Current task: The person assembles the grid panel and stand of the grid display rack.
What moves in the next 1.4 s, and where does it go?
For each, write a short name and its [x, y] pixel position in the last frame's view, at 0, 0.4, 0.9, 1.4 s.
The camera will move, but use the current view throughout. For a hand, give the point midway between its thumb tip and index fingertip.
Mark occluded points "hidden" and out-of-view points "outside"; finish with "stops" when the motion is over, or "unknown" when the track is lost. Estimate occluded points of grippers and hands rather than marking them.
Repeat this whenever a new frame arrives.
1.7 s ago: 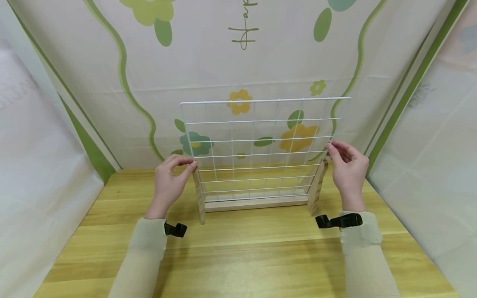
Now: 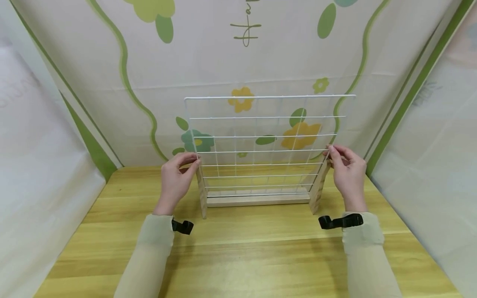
left hand: [198, 159] [199, 159] [199, 161] [195, 146]

